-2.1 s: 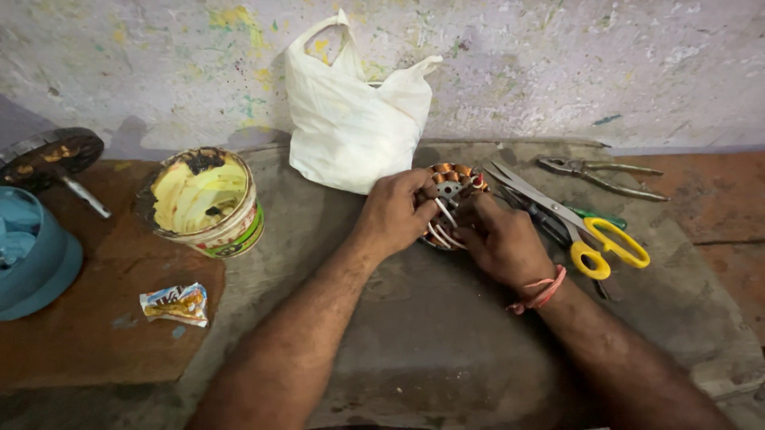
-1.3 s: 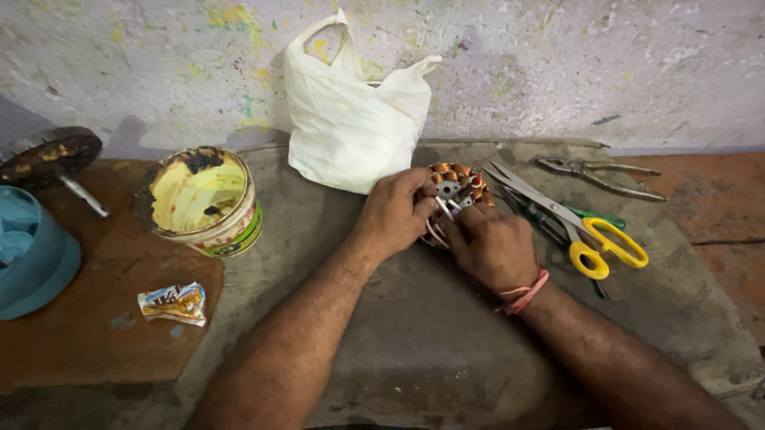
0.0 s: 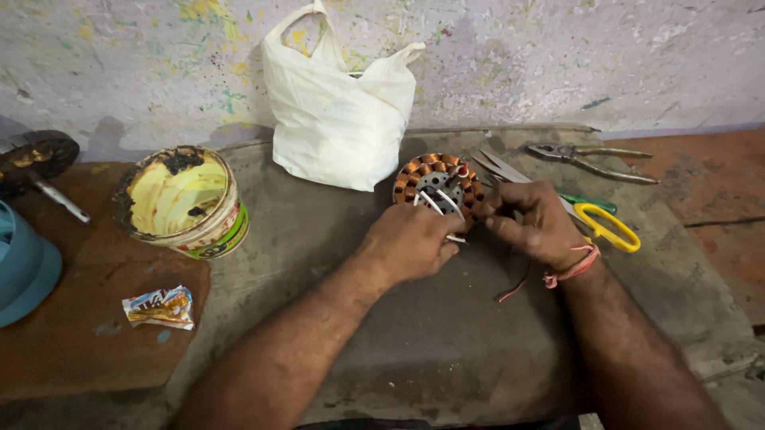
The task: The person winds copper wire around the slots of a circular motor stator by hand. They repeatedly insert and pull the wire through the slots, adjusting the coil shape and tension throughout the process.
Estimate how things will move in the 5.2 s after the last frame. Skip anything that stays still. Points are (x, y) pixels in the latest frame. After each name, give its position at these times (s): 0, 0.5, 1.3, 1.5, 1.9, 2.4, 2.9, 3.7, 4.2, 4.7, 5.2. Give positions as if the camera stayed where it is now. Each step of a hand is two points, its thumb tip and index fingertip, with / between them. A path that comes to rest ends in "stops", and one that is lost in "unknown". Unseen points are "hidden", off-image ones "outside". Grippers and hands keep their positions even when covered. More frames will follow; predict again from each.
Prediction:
left hand: (456, 250)/(458, 231) (451, 239)/(448, 232) (455, 237)/(453, 233) (455, 235)/(454, 229) (455, 236)/(451, 230) (457, 233)/(453, 229) (455, 235)/(451, 230) (444, 233)/(436, 224) (451, 236)/(449, 227) (452, 234)/(453, 218) (440, 229)/(453, 223)
right hand: (494, 227)/(490, 218) (469, 250)/(465, 232) (474, 245)/(468, 230) (483, 241)/(478, 225) (472, 249)/(466, 233) (466, 243)/(466, 230) (465, 240)/(466, 220) (467, 239)/(469, 223) (466, 237)/(465, 217) (473, 244)/(469, 228) (470, 240)/(469, 228)

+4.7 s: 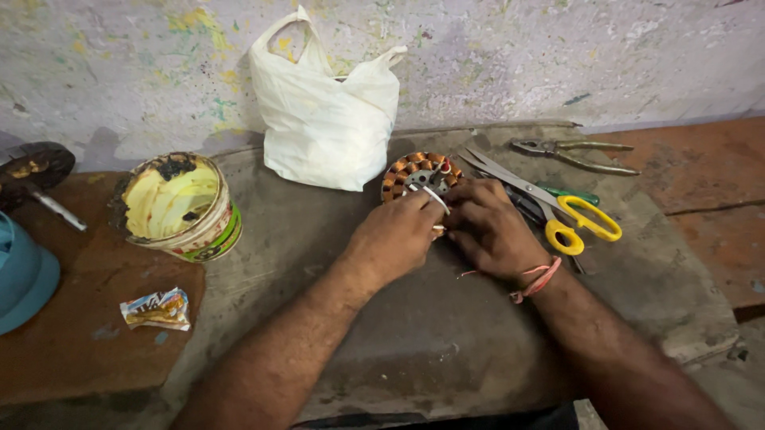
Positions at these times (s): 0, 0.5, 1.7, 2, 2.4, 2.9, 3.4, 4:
left hand: (434, 231)/(435, 215) (422, 226)/(434, 220) (431, 234)/(435, 224) (432, 232)/(435, 228) (418, 228)/(431, 215) (399, 209)/(413, 202) (404, 210)/(408, 198) (398, 199)/(401, 193)
right hand: (455, 240)/(450, 224) (452, 236)/(450, 224) (451, 236)/(457, 222) (450, 237)/(459, 221) (465, 226)/(463, 211) (417, 234)/(422, 218) (424, 224)/(428, 215) (460, 203)/(461, 195)

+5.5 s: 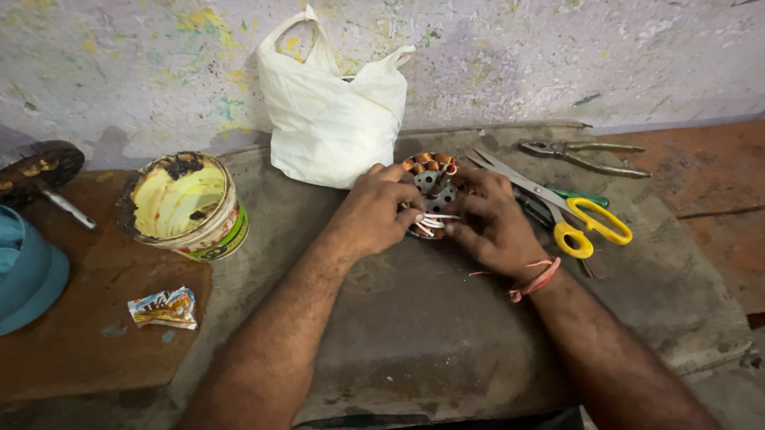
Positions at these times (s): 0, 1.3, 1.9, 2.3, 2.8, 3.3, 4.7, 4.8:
left hand: (421, 217)/(418, 210) (410, 216)/(422, 168) (429, 241)/(410, 162) (434, 227)/(432, 217) (432, 222)/(436, 215) (433, 220)/(434, 213) (427, 219)/(428, 202) (428, 220)/(430, 200)
right hand: (453, 233)/(449, 214) (428, 238)/(432, 220) (451, 231)/(446, 213) (449, 232)/(445, 215) (447, 235)/(446, 212) (444, 233)/(449, 218) stops

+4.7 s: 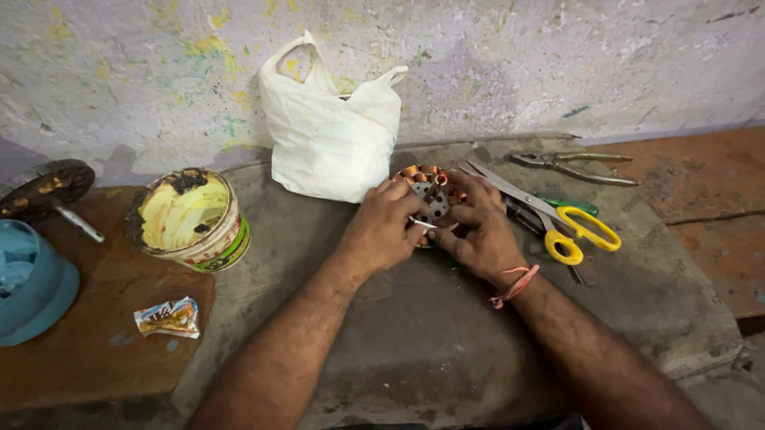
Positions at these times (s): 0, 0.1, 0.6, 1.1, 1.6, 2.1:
left hand: (422, 228)/(423, 212) (423, 230)/(424, 210) (425, 177)/(433, 161) (445, 178)/(445, 166) (443, 174)/(440, 164) (441, 166)/(436, 168)

